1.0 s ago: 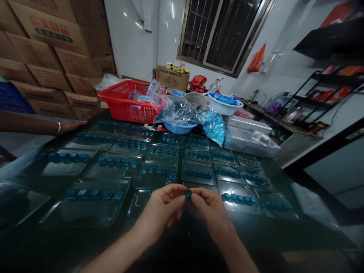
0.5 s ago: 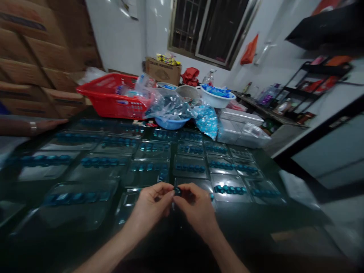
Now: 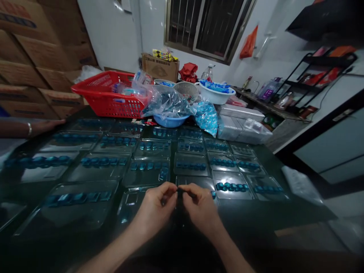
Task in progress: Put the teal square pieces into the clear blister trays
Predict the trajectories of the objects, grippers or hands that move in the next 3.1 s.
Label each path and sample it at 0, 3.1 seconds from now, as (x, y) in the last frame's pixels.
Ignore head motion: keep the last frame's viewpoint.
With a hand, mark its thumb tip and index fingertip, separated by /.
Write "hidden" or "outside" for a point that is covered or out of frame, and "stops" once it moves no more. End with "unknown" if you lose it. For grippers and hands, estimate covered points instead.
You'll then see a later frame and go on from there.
left hand: (179, 194)/(180, 192) (185, 186)/(187, 175)
right hand: (184, 194)/(176, 189) (259, 161)/(262, 162)

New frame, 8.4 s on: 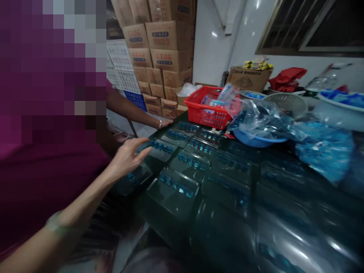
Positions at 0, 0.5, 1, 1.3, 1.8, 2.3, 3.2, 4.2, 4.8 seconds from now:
teal square piece: (242, 202) (242, 202) (242, 202) (242, 202) (242, 202) (242, 202) (242, 200) (235, 211) (262, 220)

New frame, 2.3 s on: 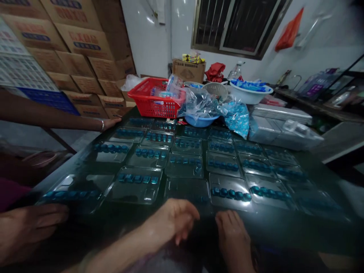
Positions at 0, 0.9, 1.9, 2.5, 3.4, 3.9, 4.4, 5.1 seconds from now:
teal square piece: (197, 170) (197, 170) (190, 178) (208, 175) (232, 171) hidden hidden hidden
left hand: (194, 216)/(198, 217) (184, 187)/(189, 198) (187, 172)/(186, 176) (225, 171)/(223, 176) (235, 163)/(235, 169) (234, 159)/(233, 157) (230, 154)/(229, 155) (231, 157)/(228, 163)
right hand: (220, 216)/(217, 221) (200, 172)/(202, 165) (194, 182)/(194, 177) (222, 175)/(224, 181) (239, 177)/(236, 173) (285, 144)/(286, 148) (274, 148)/(277, 151) (232, 169)/(230, 164)

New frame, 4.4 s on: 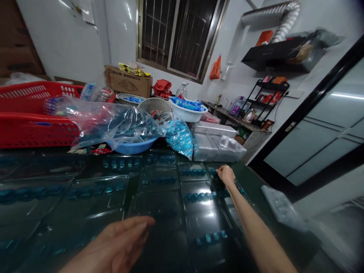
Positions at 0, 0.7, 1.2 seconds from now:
teal square piece: hidden (129, 271) outside
left hand: (147, 225)/(152, 219) (129, 257)/(128, 269) outside
right hand: (218, 169)/(221, 171) outside outside

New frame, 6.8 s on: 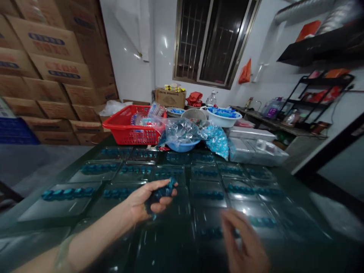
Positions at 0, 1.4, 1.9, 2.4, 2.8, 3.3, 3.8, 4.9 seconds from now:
handful of teal square pieces: (159, 194) (207, 243) (210, 249) (210, 243) (208, 240) hidden hidden hidden
teal square piece: (172, 183) (221, 230) (226, 234) (225, 231) (220, 227) (217, 231) (216, 229) (214, 229)
left hand: (169, 181)/(175, 185) (223, 224)/(217, 239) (225, 234)/(227, 245) (222, 228)/(223, 238) (220, 225)/(219, 233) (220, 235)/(219, 241) (219, 231)/(217, 240) (215, 232)/(214, 238)
right hand: (229, 228)/(226, 214) (226, 238)/(221, 223) (231, 237)/(227, 227) (231, 234)/(225, 224) (229, 236)/(222, 224) (222, 236)/(217, 231) (220, 230)/(213, 226) (217, 233)/(211, 221)

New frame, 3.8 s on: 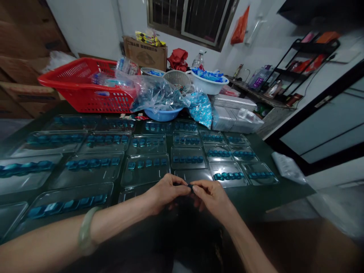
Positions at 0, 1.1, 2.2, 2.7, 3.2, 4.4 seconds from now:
teal square piece: (190, 187) (189, 186) (193, 188) (193, 186) (187, 188) (148, 180)
left hand: (192, 188)/(190, 195) (189, 189)/(188, 193) (189, 187)/(188, 190) (190, 179)/(191, 187) (184, 178)/(189, 185) (147, 183)/(152, 181)
right hand: (194, 187)/(188, 185) (192, 189)/(187, 181) (199, 193)/(194, 181) (199, 187)/(197, 182) (190, 192)/(189, 184) (154, 183)/(151, 181)

